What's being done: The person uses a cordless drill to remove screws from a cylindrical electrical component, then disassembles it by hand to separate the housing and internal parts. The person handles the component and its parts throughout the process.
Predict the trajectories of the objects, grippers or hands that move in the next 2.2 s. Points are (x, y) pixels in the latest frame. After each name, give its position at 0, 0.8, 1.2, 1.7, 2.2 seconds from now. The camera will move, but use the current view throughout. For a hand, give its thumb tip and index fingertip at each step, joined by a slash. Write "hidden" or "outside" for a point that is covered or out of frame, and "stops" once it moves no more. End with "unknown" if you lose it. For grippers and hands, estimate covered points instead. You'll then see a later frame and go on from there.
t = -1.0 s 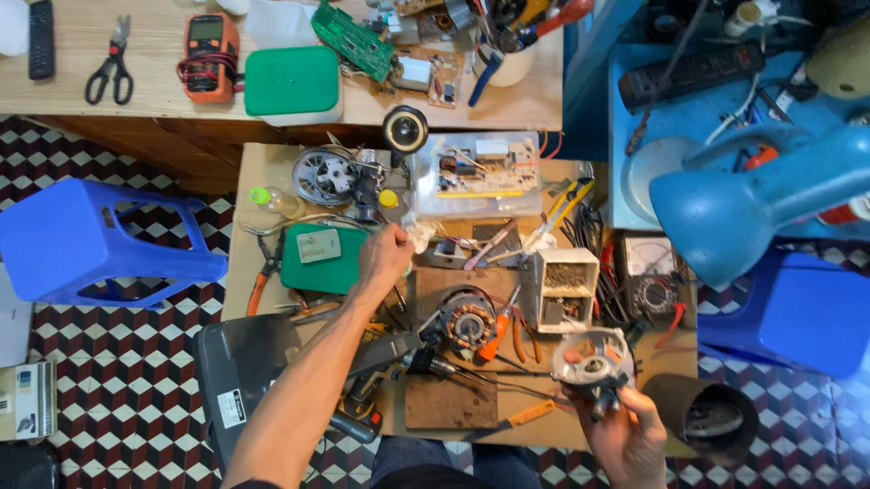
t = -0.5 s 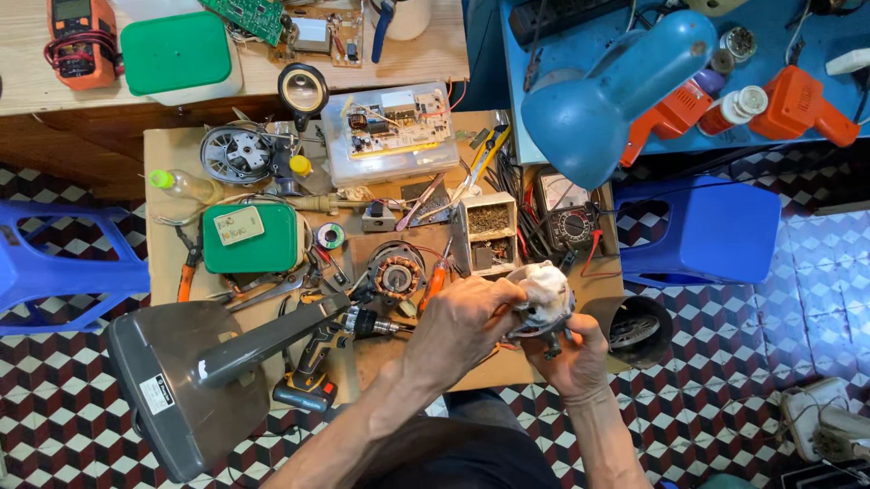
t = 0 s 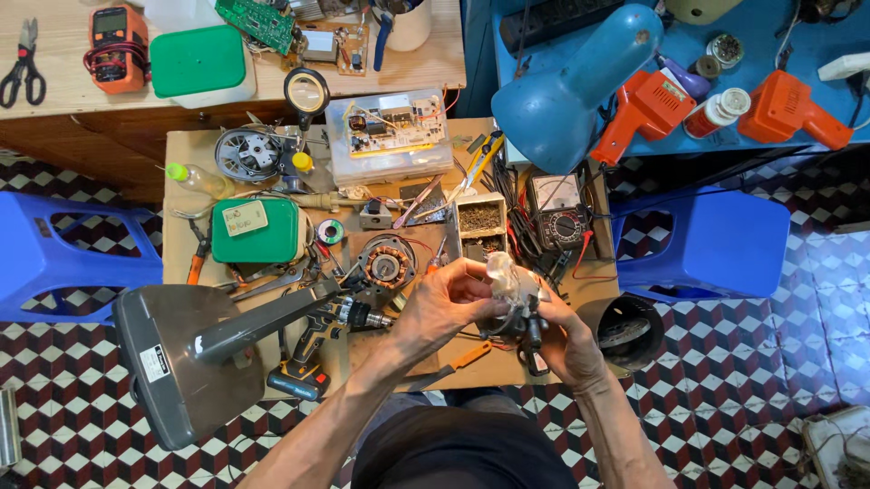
round metal motor housing: (517, 307) (482, 311) (513, 299) (505, 305) (493, 309)
small white rag: (502, 276) (469, 284) (499, 275) (487, 276) (485, 279)
left hand: (499, 307)/(500, 287) (467, 308)/(477, 307) (494, 302)/(493, 293) (482, 301)/(487, 296) (472, 301)/(478, 300)
right hand: (548, 308)/(519, 280) (505, 349)/(496, 265) (542, 277)/(501, 284) (516, 328)/(519, 262) (497, 341)/(514, 274)

